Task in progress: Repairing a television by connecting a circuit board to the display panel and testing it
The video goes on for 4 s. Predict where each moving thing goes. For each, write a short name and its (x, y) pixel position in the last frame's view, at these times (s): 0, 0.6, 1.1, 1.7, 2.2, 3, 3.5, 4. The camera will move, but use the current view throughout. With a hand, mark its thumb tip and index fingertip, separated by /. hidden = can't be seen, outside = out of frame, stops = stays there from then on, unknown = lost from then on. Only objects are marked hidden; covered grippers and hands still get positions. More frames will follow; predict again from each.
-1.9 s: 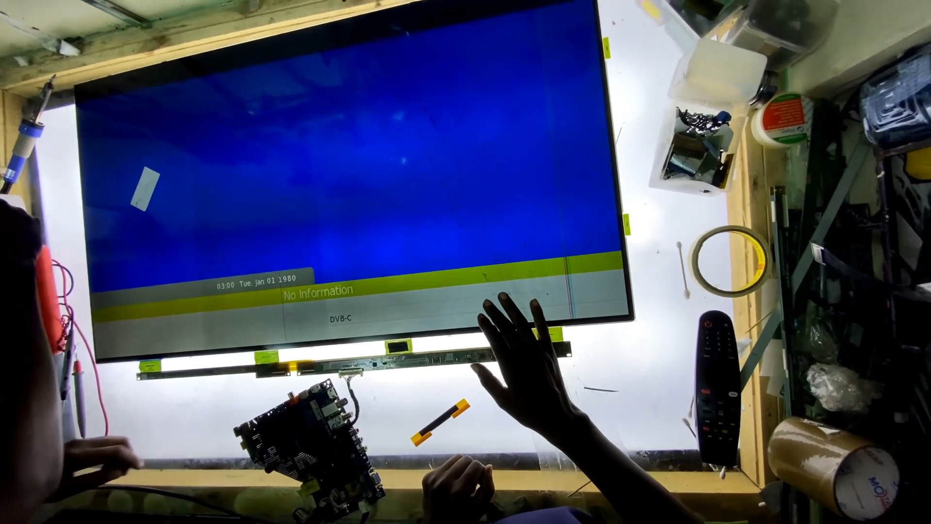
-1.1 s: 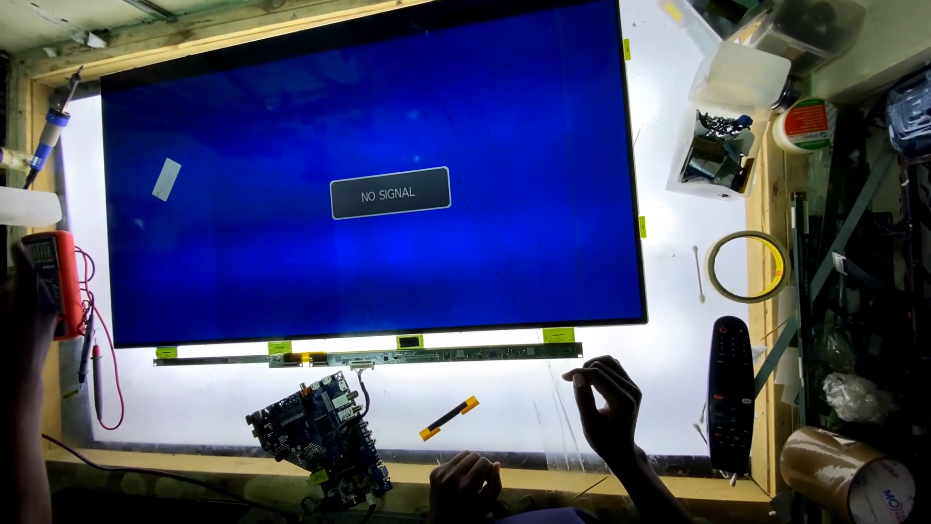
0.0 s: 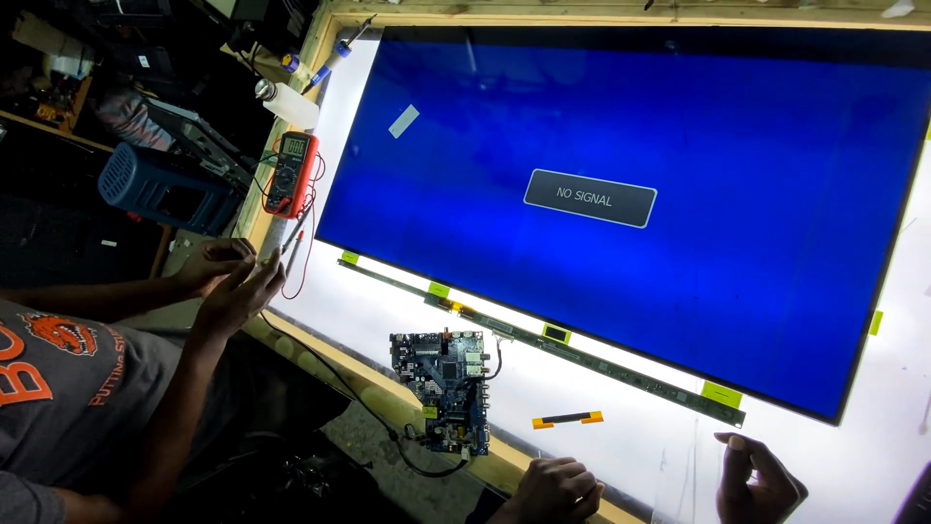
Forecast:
right hand: (740, 441)/(723, 438) (740, 441)/(725, 437) (739, 444)/(726, 442) (742, 443)/(723, 445) (745, 444)/(724, 444) (777, 427)/(771, 410) (774, 422)/(772, 401) (775, 425)/(761, 404)

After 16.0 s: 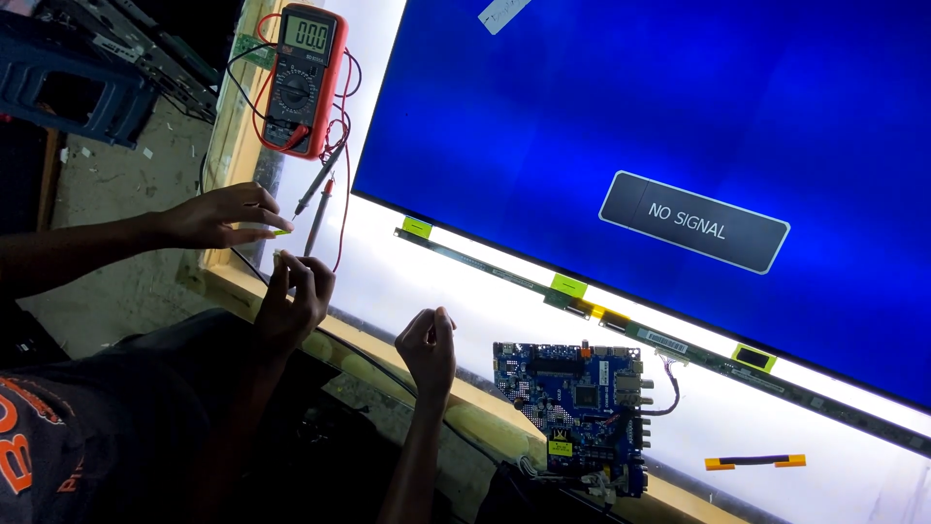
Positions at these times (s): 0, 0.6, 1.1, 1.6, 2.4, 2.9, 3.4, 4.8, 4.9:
left hand: (440, 309)/(454, 331) (441, 309)/(455, 331) (443, 308)/(457, 330) (442, 310)/(458, 332) (436, 309)/(451, 329) outside outside outside outside

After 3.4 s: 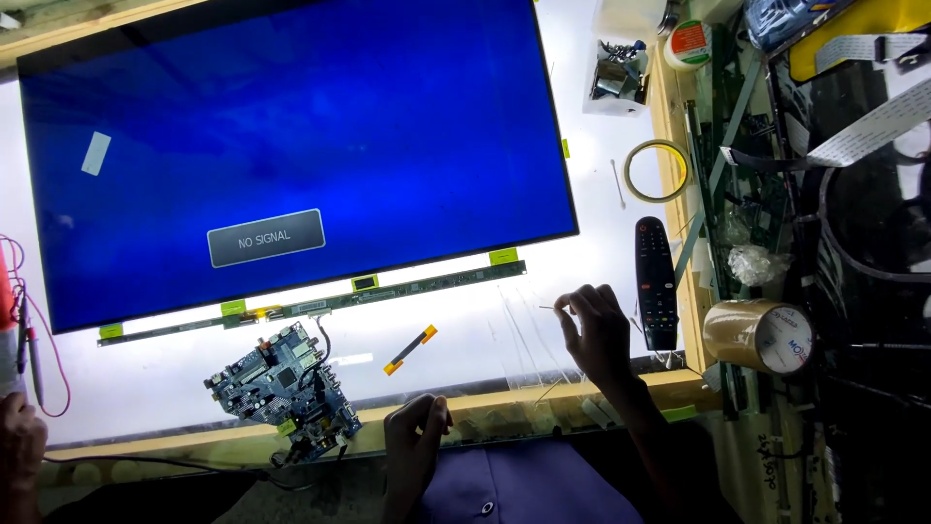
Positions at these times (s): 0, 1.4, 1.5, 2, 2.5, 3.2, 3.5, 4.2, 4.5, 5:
thin small dark strip: (550, 307) (484, 375) (484, 375) (479, 387) (471, 375) (486, 398) (488, 401) (479, 384) stops
left hand: (442, 396)/(448, 431) (485, 380)/(484, 384) (489, 388)/(488, 389) (492, 408)/(489, 401) (469, 378)/(469, 390) (490, 404)/(487, 407) (488, 405)/(483, 407) (477, 386)/(474, 395) (483, 390)/(480, 396) (477, 383)/(473, 396)
right hand: (560, 307)/(562, 308) (485, 372)/(488, 373) (487, 374)/(489, 373) (482, 382)/(473, 383) (481, 376)/(471, 373) (492, 392)/(494, 398) (499, 389)/(502, 395) (485, 379)/(496, 401) (487, 389)/(491, 397) (484, 392)/(484, 393)

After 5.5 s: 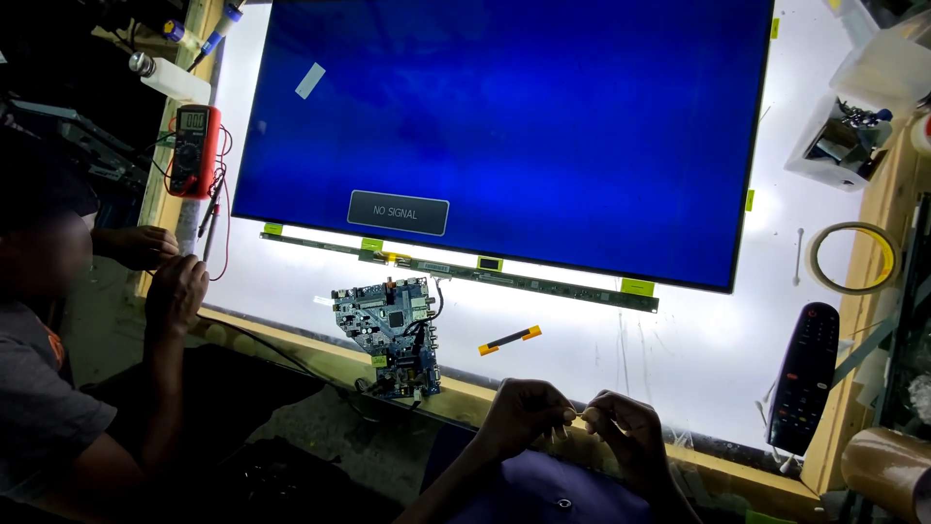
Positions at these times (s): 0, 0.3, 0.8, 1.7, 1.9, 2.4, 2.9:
thin small dark strip: (577, 412) (577, 415) (670, 347) (684, 343) (690, 338) (690, 332) (689, 326)
left hand: (578, 414)/(572, 417) (579, 417)/(569, 420) (560, 389)/(548, 414) (568, 410)/(574, 423) (570, 411)/(577, 423) (572, 411)/(577, 422) (562, 415)/(570, 424)
right hand: (586, 412)/(587, 427) (585, 405)/(585, 430) (677, 354)/(671, 358) (690, 348)/(689, 353) (699, 343)/(696, 346) (699, 338)/(697, 341) (698, 331)/(694, 335)

